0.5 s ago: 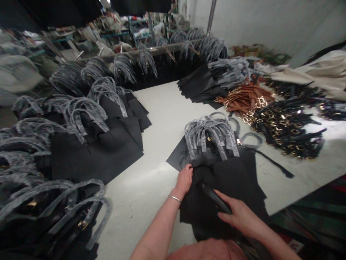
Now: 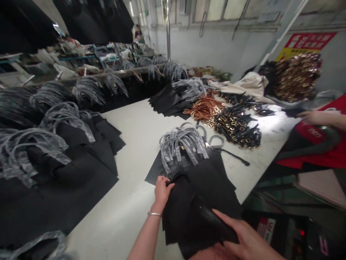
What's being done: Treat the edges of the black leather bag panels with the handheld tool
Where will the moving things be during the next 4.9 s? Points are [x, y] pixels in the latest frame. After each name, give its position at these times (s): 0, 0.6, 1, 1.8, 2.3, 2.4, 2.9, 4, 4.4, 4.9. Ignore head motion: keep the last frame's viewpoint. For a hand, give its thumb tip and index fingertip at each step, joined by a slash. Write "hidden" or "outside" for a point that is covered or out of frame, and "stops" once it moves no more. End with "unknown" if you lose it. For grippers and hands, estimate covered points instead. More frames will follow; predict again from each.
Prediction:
black handheld nozzle tool with hose: [216, 221] [236, 202] [199, 201] [187, 185] [210, 181] [206, 180] [197, 184] [235, 176] [247, 178] [258, 220]
black leather bag panel with wrapped handle and pointed strap: [197, 206] [164, 221] [158, 234] [152, 220] stops
left hand: [172, 184]/[170, 183] [131, 205]/[135, 200] [172, 200]/[169, 190] [192, 207]/[192, 192] [201, 211]/[196, 192] [204, 214]/[199, 194] [207, 217]/[204, 199] [214, 194]/[215, 180] [210, 190]/[212, 176] [206, 177]/[207, 166]
right hand: [233, 244]/[214, 212] [244, 222]/[233, 195] [208, 215]/[196, 193] [194, 200]/[187, 179] [209, 189]/[209, 176] [207, 189]/[206, 174] [198, 195]/[195, 179] [230, 178]/[225, 170] [246, 184]/[242, 172] [261, 233]/[252, 212]

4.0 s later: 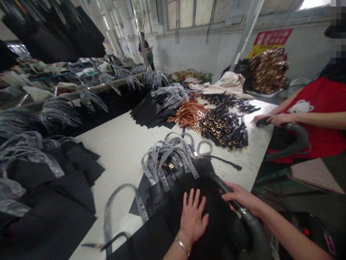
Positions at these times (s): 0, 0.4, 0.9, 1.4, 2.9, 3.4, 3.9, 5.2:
black handheld nozzle tool with hose: [226, 191] [239, 190] [259, 239] [245, 212] hidden hidden [243, 218] [216, 188]
black leather bag panel with wrapped handle and buckle strap: [203, 209] [203, 209] [203, 209] [203, 203] [192, 198] [195, 213] [200, 232] [192, 231]
left hand: [208, 215]/[207, 197] [203, 210]/[203, 193] [196, 194]/[196, 181] [188, 178]/[185, 169] [199, 182]/[190, 183] unknown
right hand: [221, 195]/[214, 184] [238, 201]/[232, 183] [264, 259]/[251, 228] [248, 229]/[244, 204] unknown

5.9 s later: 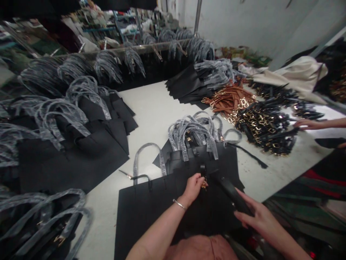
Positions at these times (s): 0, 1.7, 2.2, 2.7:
black handheld nozzle tool with hose: [234, 194] [230, 187] [218, 183] [212, 192]
left hand: [204, 178]/[205, 182] [180, 162]/[193, 164] [200, 194]/[202, 185] [202, 206]/[207, 203]
right hand: [236, 210]/[233, 187] [228, 202]/[229, 182] [221, 196]/[218, 178] [216, 205]/[209, 184]

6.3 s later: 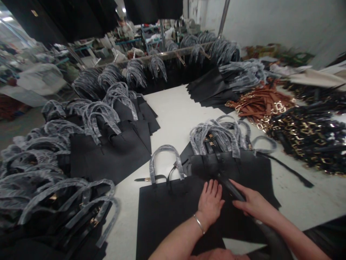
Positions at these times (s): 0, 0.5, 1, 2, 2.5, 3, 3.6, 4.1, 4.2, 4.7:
black handheld nozzle tool with hose: [232, 189] [218, 178] [257, 185] outside [336, 259] [299, 235] [265, 212] [305, 202] [310, 215] [290, 206]
black leather bag panel with wrapped handle and buckle strap: [235, 189] [235, 189] [235, 189] [238, 194] [257, 181] [257, 210] [236, 205] stops
left hand: [225, 201]/[221, 185] [226, 202]/[224, 188] [218, 199]/[219, 188] [211, 171]/[201, 164] [239, 141]/[222, 131] [246, 179]/[247, 177] [228, 203]/[233, 194] [229, 203]/[235, 194] [229, 202]/[234, 194] [224, 188]/[222, 180]
right hand: [236, 201]/[229, 181] [224, 191]/[217, 172] [257, 195]/[251, 175] outside outside/[341, 257] unknown

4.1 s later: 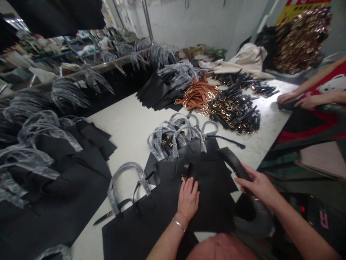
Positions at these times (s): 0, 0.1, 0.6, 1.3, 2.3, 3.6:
black handheld nozzle tool with hose: [237, 166] [242, 174] [229, 174] [201, 181] [209, 194] [215, 182]
left hand: [196, 194]/[198, 183] [196, 193]/[198, 183] [188, 183]/[185, 176] [184, 174]/[183, 174] [192, 188]/[190, 180] [185, 184]/[188, 183]
right hand: [233, 179]/[234, 164] [238, 183]/[237, 169] [229, 185]/[227, 168] [207, 192]/[201, 174] [212, 208]/[206, 184] [217, 199]/[218, 177]

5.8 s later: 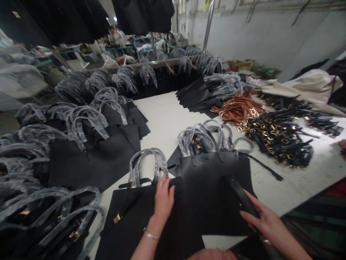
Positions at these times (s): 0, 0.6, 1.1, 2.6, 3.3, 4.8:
black handheld nozzle tool with hose: [242, 197] [233, 187] [243, 174] [201, 175] [267, 190] [268, 213]
black leather bag panel with wrapped handle and buckle strap: [154, 224] [146, 218] stops
black leather bag panel with wrapped handle: [216, 191] [216, 191] [216, 191] [216, 191] [216, 191] [227, 198]
left hand: [170, 186]/[169, 179] [218, 201]/[214, 183] unknown
right hand: [240, 207]/[242, 189] [230, 193]/[229, 178] [238, 178]/[239, 168] [203, 184]/[201, 169] [261, 191]/[260, 182] [269, 225]/[269, 207]

